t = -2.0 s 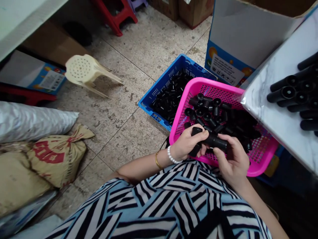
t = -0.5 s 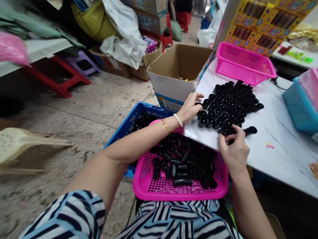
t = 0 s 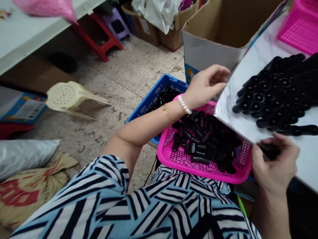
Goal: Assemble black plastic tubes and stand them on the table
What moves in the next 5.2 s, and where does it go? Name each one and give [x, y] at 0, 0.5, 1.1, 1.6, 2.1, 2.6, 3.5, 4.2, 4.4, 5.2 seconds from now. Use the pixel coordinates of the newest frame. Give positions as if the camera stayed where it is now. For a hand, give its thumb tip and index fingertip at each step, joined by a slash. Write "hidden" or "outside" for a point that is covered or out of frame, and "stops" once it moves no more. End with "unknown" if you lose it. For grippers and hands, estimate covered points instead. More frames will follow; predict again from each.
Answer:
pink basket of black parts: [206, 141] [206, 141] [206, 141] [206, 141] [206, 141] [206, 141] [206, 141] [203, 138] [204, 138] [187, 134]
black plastic tube: [270, 151] hidden hidden hidden [209, 151] [193, 152] [185, 158] [246, 165] [295, 174] [310, 119]
left hand: [221, 86]/[227, 78] [174, 130]/[178, 126] [168, 125]/[169, 124] [188, 157]/[199, 148] [191, 161]/[195, 150] [189, 159]/[196, 150] [188, 166]/[195, 144] [175, 145]/[163, 126] [172, 139]/[171, 127] [164, 140]/[165, 130]
right hand: [253, 144]/[275, 132] [198, 136]/[195, 133] [186, 138]/[188, 133] [190, 151]/[194, 145] [206, 150]/[205, 140] [197, 150]/[191, 142] [181, 165]/[186, 138] [237, 168]/[248, 157] [289, 172]/[307, 164] [295, 116]/[311, 113]

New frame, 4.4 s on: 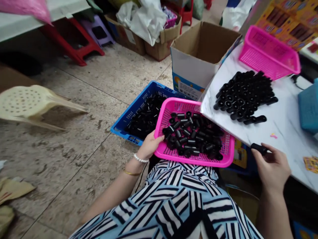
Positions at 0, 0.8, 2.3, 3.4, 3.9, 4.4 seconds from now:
pink basket of black parts: [195, 133] [179, 132] [186, 138] stops
black plastic tube: [259, 149] [263, 112] [266, 110] stops
cluster of assembled black tubes: [244, 95] [244, 95] [247, 94] [250, 92] [262, 91] [239, 96]
left hand: [167, 136]/[164, 126] [159, 139]/[158, 131] [228, 121]/[222, 85] [238, 113]/[229, 79] [263, 95]/[260, 68] [267, 106]/[265, 92]
right hand: [255, 148]/[265, 142] [255, 112]/[264, 109] [233, 118]/[266, 113] [238, 112]/[272, 109] [282, 98]/[289, 98] [267, 89]/[270, 89]

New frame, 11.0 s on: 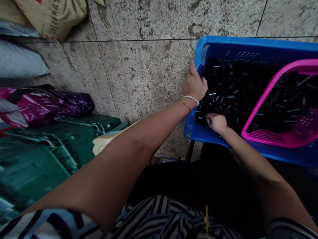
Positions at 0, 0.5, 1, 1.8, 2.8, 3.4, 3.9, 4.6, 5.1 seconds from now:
blue crate of black parts: [254, 98] [256, 98] [251, 97] [252, 97] [251, 98] [249, 98] [247, 95] [255, 100] [259, 102]
left hand: [202, 79]/[193, 61] [200, 78]/[193, 59] [202, 79]/[192, 59] [203, 80]/[191, 59] [202, 79]/[190, 59] [204, 79]/[191, 57] [205, 79]/[192, 58] [202, 80]/[191, 60] [203, 70]/[192, 60]
right hand: [208, 117]/[207, 116] [209, 111]/[209, 108] unknown

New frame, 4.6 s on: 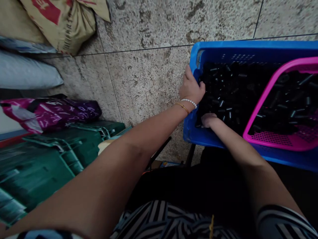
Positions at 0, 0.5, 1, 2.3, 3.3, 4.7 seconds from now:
blue crate of black parts: [254, 101] [260, 103] [262, 102] [262, 106] [260, 103] [260, 106]
left hand: [200, 83]/[188, 65] [200, 74]/[189, 65] [202, 74]/[188, 65] [201, 81]/[188, 66] stops
right hand: [200, 124]/[202, 120] [210, 117]/[205, 110] [199, 100]/[198, 91] unknown

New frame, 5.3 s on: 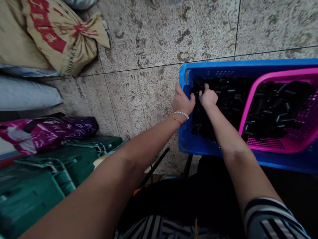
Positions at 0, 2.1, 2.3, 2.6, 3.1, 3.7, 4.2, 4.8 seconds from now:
blue crate of black parts: [249, 113] [248, 113] [247, 111] [250, 112] [252, 114] [250, 112] [247, 109] [244, 109]
left hand: [191, 94]/[178, 82] [191, 89]/[182, 87] stops
right hand: [201, 92]/[205, 86] [192, 90]/[193, 90] [192, 89]/[194, 89] [204, 99]/[203, 96] [206, 104]/[201, 98] [196, 97]/[193, 90] [221, 133]/[212, 126] [194, 144]/[196, 141]

